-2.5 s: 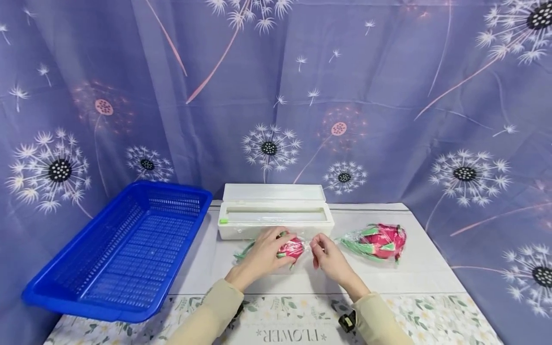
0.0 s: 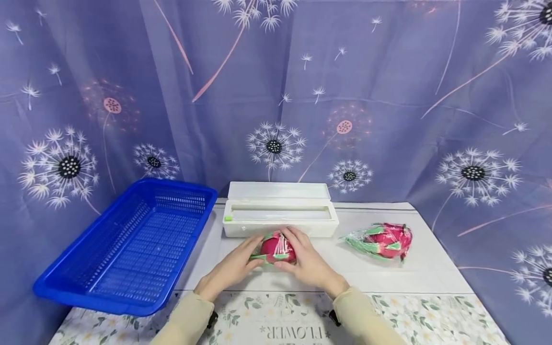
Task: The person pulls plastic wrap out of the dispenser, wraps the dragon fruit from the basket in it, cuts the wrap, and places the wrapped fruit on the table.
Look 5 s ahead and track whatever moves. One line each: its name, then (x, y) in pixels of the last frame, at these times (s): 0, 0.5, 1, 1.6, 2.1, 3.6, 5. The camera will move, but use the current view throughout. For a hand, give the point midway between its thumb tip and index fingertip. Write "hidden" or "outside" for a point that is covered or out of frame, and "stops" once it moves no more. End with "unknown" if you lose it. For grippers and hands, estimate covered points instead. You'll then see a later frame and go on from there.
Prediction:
left hand: (267, 247) (266, 243) (266, 241) (261, 245) (250, 237) (232, 220) (236, 227)
right hand: (280, 246) (282, 243) (281, 240) (283, 242) (262, 226) (233, 219) (242, 220)

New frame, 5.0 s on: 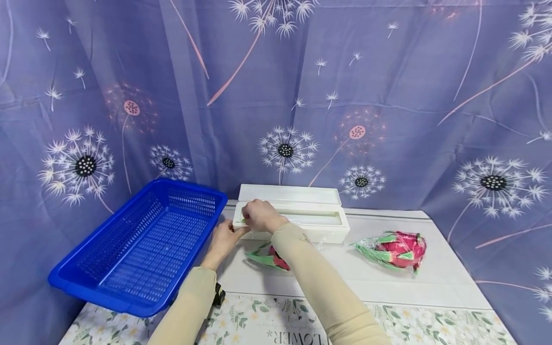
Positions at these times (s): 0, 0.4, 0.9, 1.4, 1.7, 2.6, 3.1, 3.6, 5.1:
green slide cutter: hidden (249, 221) (256, 222) (275, 222) (280, 222) (300, 224) (319, 224) (321, 225) (338, 226)
right hand: (252, 222) (255, 223) (263, 224) (279, 225) (287, 226) (306, 226) (324, 227) (326, 227) (344, 229)

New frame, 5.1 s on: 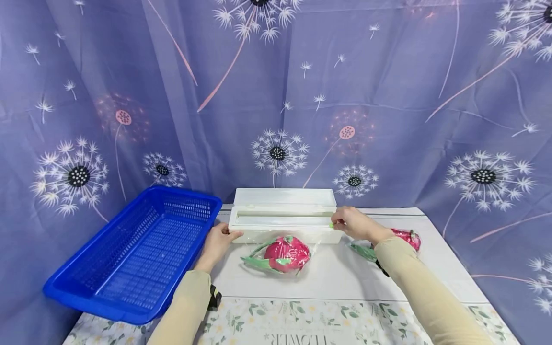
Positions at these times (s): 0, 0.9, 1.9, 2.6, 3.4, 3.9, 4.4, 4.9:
pink dragon fruit: (283, 255) (283, 255) (283, 255) (283, 255) (283, 255) (280, 262) (282, 261) (274, 263)
clear plastic wrap sheet: (281, 246) (281, 246) (281, 244) (283, 253) (283, 263) (281, 263) (282, 262) (272, 265)
left hand: (241, 234) (239, 225) (246, 237) (246, 247) (263, 279) (269, 286) (264, 262) (254, 270)
right hand: (338, 229) (331, 229) (323, 234) (324, 236) (314, 265) (306, 283) (300, 262) (281, 263)

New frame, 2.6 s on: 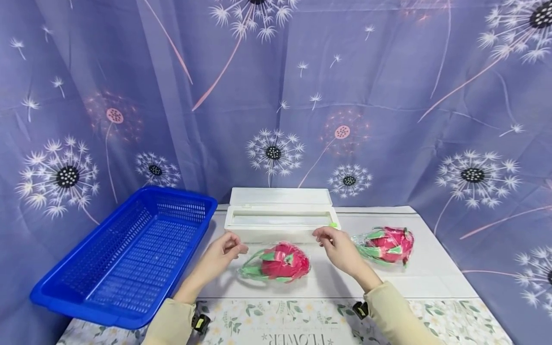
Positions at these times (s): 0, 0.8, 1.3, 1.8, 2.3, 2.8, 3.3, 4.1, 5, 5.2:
clear plastic wrap sheet: (279, 253) (280, 263) (277, 262) (279, 262) (269, 265) (270, 263) (270, 264) (270, 264) (278, 261) (279, 262)
left hand: (243, 247) (260, 280) (266, 286) (261, 262) (251, 271) (241, 271) (245, 278) (248, 273) (277, 262) (278, 261)
right hand: (320, 235) (311, 264) (303, 283) (298, 261) (278, 263) (278, 263) (278, 264) (279, 264) (281, 259) (281, 259)

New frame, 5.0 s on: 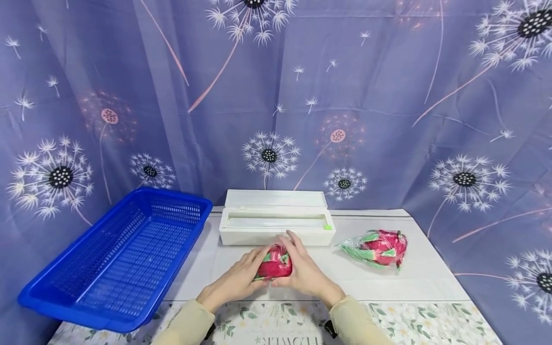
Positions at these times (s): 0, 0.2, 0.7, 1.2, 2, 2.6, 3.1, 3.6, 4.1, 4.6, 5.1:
left hand: (272, 264) (272, 263) (272, 264) (261, 269) (265, 267) (262, 267) (251, 273) (238, 278) (243, 274) (261, 270) (262, 273)
right hand: (275, 261) (275, 262) (283, 254) (295, 248) (301, 245) (293, 241) (292, 244) (295, 245) (288, 254) (278, 264) (288, 250)

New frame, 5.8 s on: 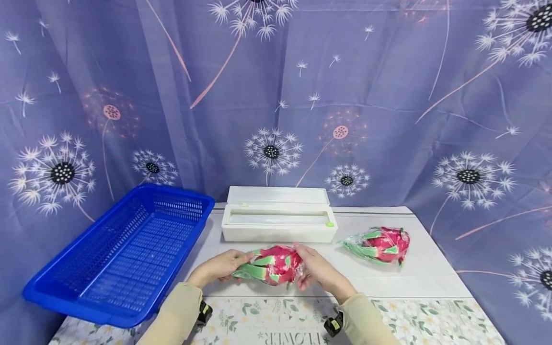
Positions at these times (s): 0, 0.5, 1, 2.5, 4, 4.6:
left hand: (254, 263) (253, 256) (259, 265) (243, 272) (246, 264) unknown
right hand: (296, 247) (299, 239) (284, 231) (297, 234) (292, 260) unknown

